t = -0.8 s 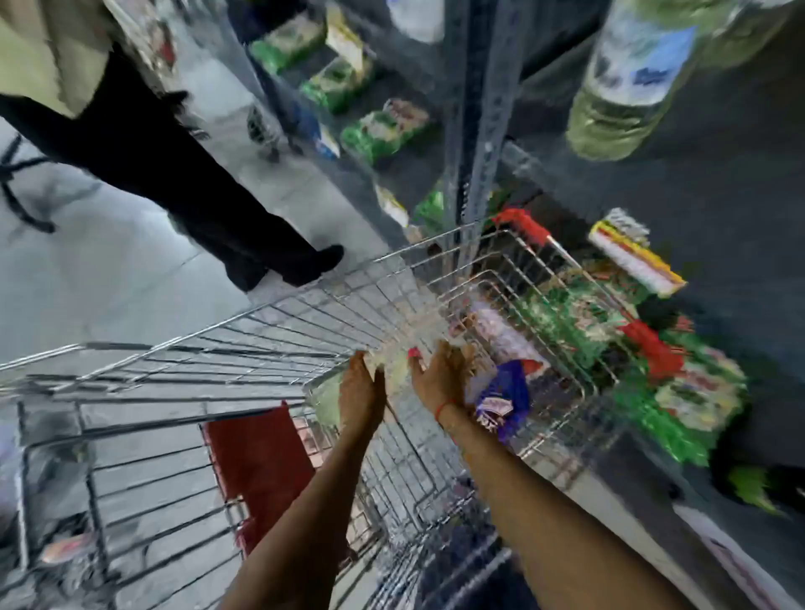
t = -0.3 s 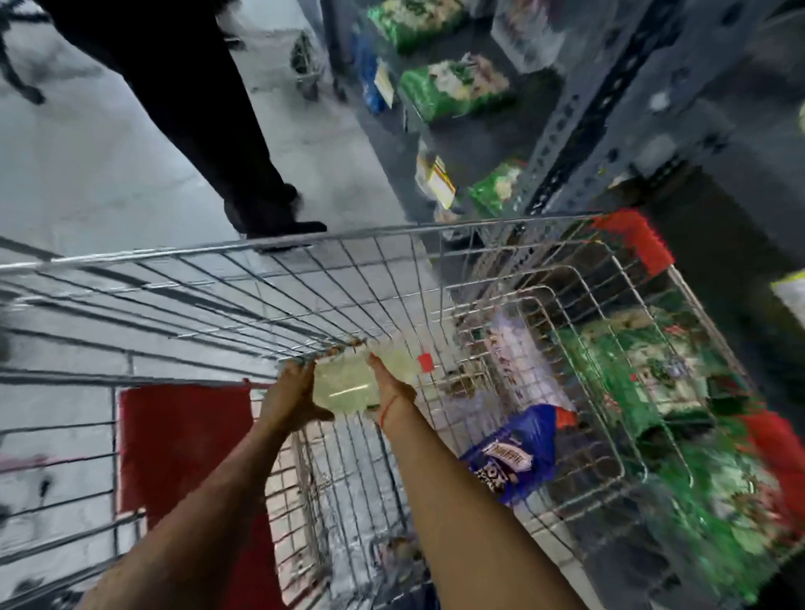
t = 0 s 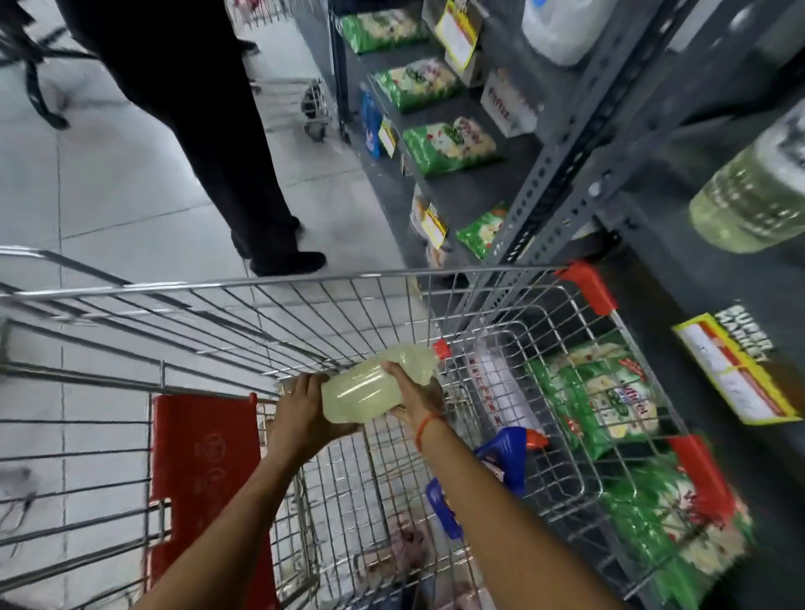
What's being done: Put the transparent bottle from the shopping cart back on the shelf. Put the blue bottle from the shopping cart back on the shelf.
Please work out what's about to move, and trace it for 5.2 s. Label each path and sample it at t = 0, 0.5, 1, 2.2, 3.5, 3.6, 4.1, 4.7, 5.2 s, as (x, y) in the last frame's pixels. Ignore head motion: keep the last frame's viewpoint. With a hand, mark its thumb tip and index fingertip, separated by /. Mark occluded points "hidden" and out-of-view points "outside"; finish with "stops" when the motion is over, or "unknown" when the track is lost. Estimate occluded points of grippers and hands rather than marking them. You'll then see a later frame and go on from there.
transparent bottle with red cap: (377, 384) (633, 330) outside outside outside stops
blue Harpic bottle: (491, 472) (491, 472) (491, 472) (491, 472) (491, 472) (491, 472) (488, 468) (526, 434) outside
left hand: (360, 434)/(327, 384) (567, 458)/(567, 373) outside outside (661, 383)/(621, 306) (562, 429)/(520, 361) (473, 542)/(449, 461) (511, 444)/(505, 445) outside
right hand: (381, 363)/(404, 370) (639, 327)/(677, 267) outside outside (790, 417)/outside (651, 392)/(678, 380) (487, 465)/(479, 473) (521, 428)/(521, 418) outside

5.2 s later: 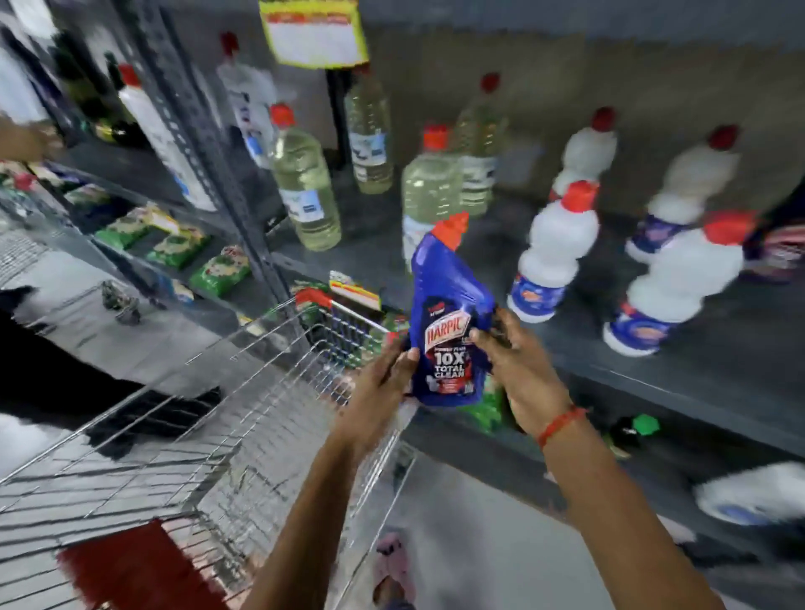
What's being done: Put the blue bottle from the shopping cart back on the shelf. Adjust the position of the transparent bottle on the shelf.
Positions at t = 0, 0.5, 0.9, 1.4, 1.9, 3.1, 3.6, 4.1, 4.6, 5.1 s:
transparent bottle with red cap: (431, 195) (431, 195) (431, 195) (431, 195) (431, 195) (431, 195) (431, 195) (431, 195) (469, 205) (467, 203)
blue Harpic bottle: (449, 321) outside outside outside outside outside (729, 159) stops
transparent bottle with red cap: (303, 185) (303, 185) (303, 185) (303, 185) (303, 185) (303, 185) (303, 185) (303, 185) (332, 180) (332, 183)
left hand: (413, 354)/(431, 344) outside outside outside outside outside outside (490, 266)/(458, 216) (366, 232)/(319, 206) (357, 232)/(330, 214)
right hand: (467, 336)/(471, 309) outside outside outside outside outside outside (550, 268)/(586, 240) (427, 260)/(476, 243) (431, 258)/(473, 240)

